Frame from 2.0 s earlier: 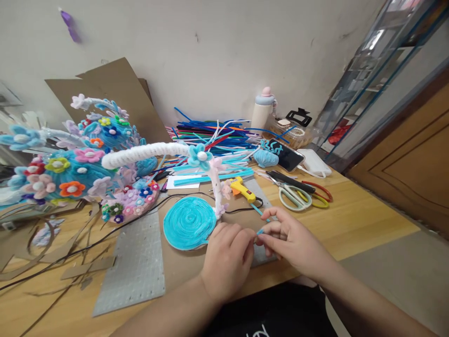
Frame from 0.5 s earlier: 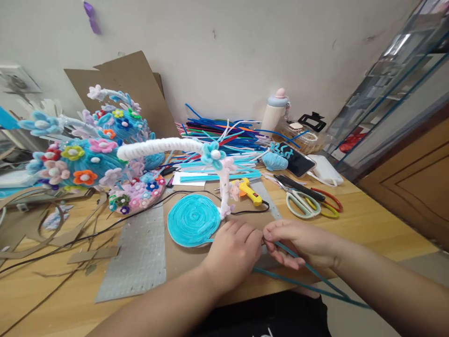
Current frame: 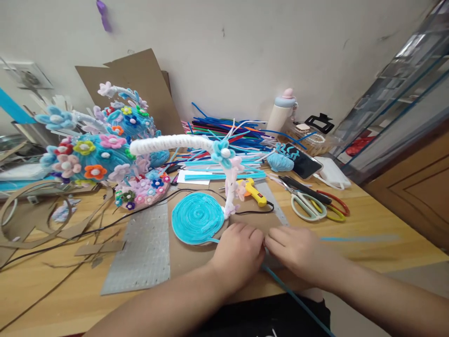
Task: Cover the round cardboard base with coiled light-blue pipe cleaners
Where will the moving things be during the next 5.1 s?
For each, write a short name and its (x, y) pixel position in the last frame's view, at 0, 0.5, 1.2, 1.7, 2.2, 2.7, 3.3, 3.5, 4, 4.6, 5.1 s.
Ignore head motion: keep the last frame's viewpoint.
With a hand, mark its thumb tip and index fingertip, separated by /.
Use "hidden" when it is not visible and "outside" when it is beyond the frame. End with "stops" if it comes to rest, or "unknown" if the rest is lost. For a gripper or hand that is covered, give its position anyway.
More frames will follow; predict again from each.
light-blue pipe cleaner: (298, 300) (296, 301) (291, 284) (301, 289) (311, 295) (307, 288) (309, 292) (312, 297) (310, 281) (334, 254) (345, 268)
light-blue pipe cleaner: (337, 240) (307, 288) (308, 245) (309, 218) stops
right hand: (271, 245)/(277, 255) (266, 252)/(268, 257) unknown

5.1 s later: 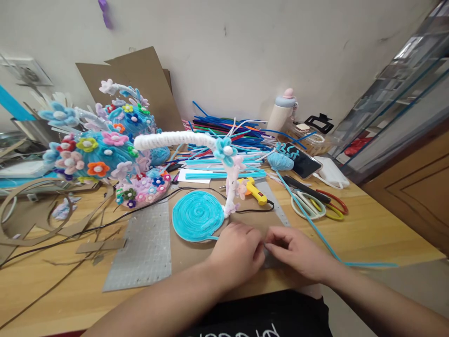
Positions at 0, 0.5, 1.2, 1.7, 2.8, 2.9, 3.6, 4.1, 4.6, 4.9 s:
light-blue pipe cleaner: (344, 264) (339, 243) (304, 329) outside outside outside outside outside (295, 292) (291, 265)
light-blue pipe cleaner: (306, 216) (306, 216) (310, 217) (312, 218) outside outside hidden outside outside outside
left hand: (258, 246)/(258, 249) (256, 244)/(257, 247) (346, 217)/(345, 228) (340, 240)/(363, 259) (323, 272)/(324, 272) (332, 272)/(316, 262) (323, 256)/(303, 253) (315, 255)/(295, 253) (293, 278)/(310, 259) (289, 270)/(313, 256)
right hand: (266, 246)/(272, 254) (298, 235)/(288, 233) (313, 302)/(294, 300) (293, 199)/(298, 203) (325, 256)/(298, 251) (326, 255)/(303, 256) (314, 259)/(302, 266) (308, 253)/(302, 273) (307, 247)/(312, 268) (303, 259)/(306, 267)

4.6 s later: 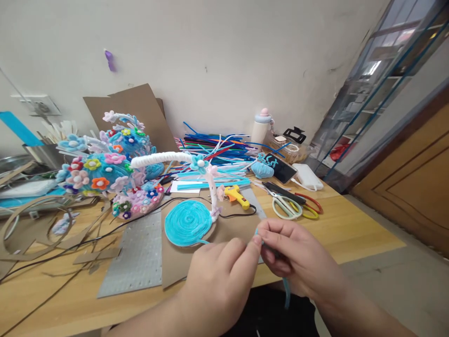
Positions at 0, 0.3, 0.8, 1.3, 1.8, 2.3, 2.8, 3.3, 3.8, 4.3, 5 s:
light-blue pipe cleaner: (248, 267) (249, 248) (241, 313) (242, 291) (243, 274) (244, 284) hidden hidden hidden hidden hidden
light-blue pipe cleaner: (287, 292) (310, 298) (324, 289) (319, 304) (334, 254) (313, 330) (305, 245) (311, 321) (300, 288) (312, 318) (313, 322)
left hand: (250, 259)/(262, 242) (248, 253)/(263, 239) (250, 254)/(255, 255) (254, 263)/(256, 266) (247, 275)/(251, 279) (249, 278)/(254, 284) (252, 275)/(259, 277) (248, 271)/(255, 276) (250, 270)/(253, 275) (256, 269)/(254, 282) (256, 274)/(256, 288)
right hand: (257, 232)/(264, 249) (255, 241)/(261, 250) (255, 258)/(272, 261) (261, 259)/(267, 263) (265, 283)/(277, 293) (266, 275)/(271, 282) (264, 274)/(277, 283) (265, 271)/(269, 274) (261, 270)/(271, 280) (265, 269)/(277, 273) (267, 273)/(279, 282)

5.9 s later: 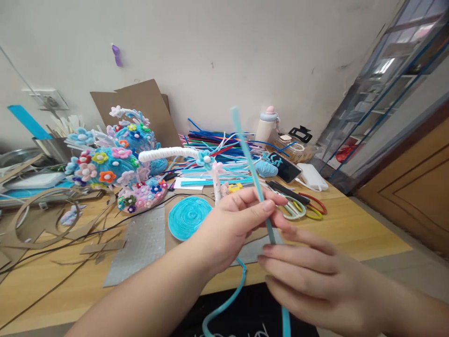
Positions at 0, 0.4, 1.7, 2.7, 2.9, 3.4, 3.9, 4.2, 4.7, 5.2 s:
light-blue pipe cleaner: (228, 301) (290, 258) (266, 238) (287, 287) (286, 285) (284, 288) (285, 292) (283, 293) (281, 297) (282, 311)
light-blue pipe cleaner: (271, 234) (220, 247) (225, 241) (265, 327) (264, 326) (268, 326) (269, 326) (277, 328) (283, 333) (314, 307)
light-blue pipe cleaner: hidden hidden (263, 133) (299, 259) (294, 264) (309, 308) (309, 309) (294, 297) (298, 304) (330, 303)
left hand: (277, 202)/(286, 201) (250, 235)/(273, 242) (217, 229)/(231, 231) (251, 233)/(243, 225) (253, 236)/(247, 234) (259, 242)/(249, 239) (257, 244)/(248, 243) (249, 251)/(256, 256) (245, 256)/(256, 254) (258, 259)/(262, 245)
right hand: (282, 283)/(270, 292) (338, 215)/(319, 222) (264, 146)/(259, 147) (279, 247)/(265, 238) (271, 247)/(259, 240) (259, 241)/(257, 245) (257, 242)/(256, 251) (255, 235)/(261, 251) (250, 249)/(255, 251) (253, 252)/(264, 252)

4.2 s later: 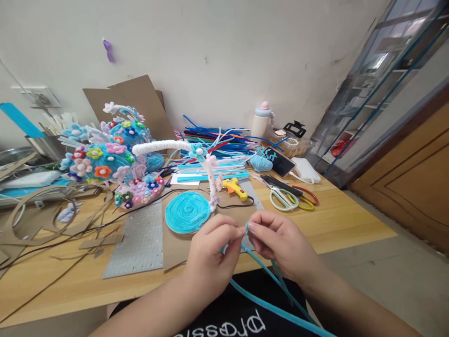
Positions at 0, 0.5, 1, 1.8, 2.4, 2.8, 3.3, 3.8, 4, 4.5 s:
light-blue pipe cleaner: (270, 273) (269, 277) (269, 289) (260, 278) (264, 283) hidden hidden hidden hidden hidden
light-blue pipe cleaner: (263, 303) (269, 308) (298, 284) (277, 299) (263, 307) (271, 298) (286, 307) (286, 306) (286, 307) (266, 293)
light-blue pipe cleaner: (279, 276) (283, 282) (312, 279) (304, 290) (300, 290) (296, 290) (292, 290) (291, 292) (292, 291) (295, 300)
left hand: (240, 238)/(246, 242) (237, 242)/(247, 241) (249, 245)/(252, 232) (239, 238)/(245, 235) (241, 244)/(246, 242) (235, 248)/(236, 256) (238, 253)/(239, 261) (239, 255)/(239, 262) (237, 258)/(238, 264) (239, 262)/(240, 269)
right hand: (245, 222)/(252, 237) (240, 236)/(246, 238) (244, 239)/(254, 239) (244, 236)/(258, 241) (247, 240)/(254, 243) (248, 253)/(259, 259) (249, 249)/(255, 259) (247, 249)/(250, 256) (249, 255)/(259, 258) (250, 256)/(254, 267)

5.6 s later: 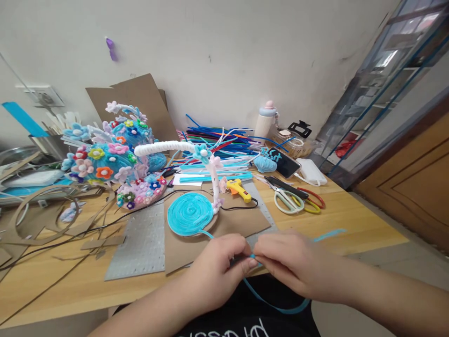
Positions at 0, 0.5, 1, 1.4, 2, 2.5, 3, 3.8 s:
light-blue pipe cleaner: hidden (275, 244) (262, 242) (249, 240) (250, 249) (261, 268) (275, 288) (279, 290)
light-blue pipe cleaner: (281, 309) (287, 305) (260, 290) (310, 216) (274, 219) (277, 229) (325, 268) hidden
light-blue pipe cleaner: (317, 240) (280, 251) (241, 262) (244, 213) (238, 233) (240, 235) (246, 262) (253, 235)
light-blue pipe cleaner: hidden hidden hidden hidden (215, 170) (214, 165) (285, 226) (278, 228)
left hand: (256, 262)/(249, 269) (227, 226)/(228, 214) (244, 219)/(251, 232) (210, 212)/(221, 217) (223, 220)/(232, 229) (227, 227)/(231, 232) (231, 220)/(231, 204) (240, 222)/(248, 226)

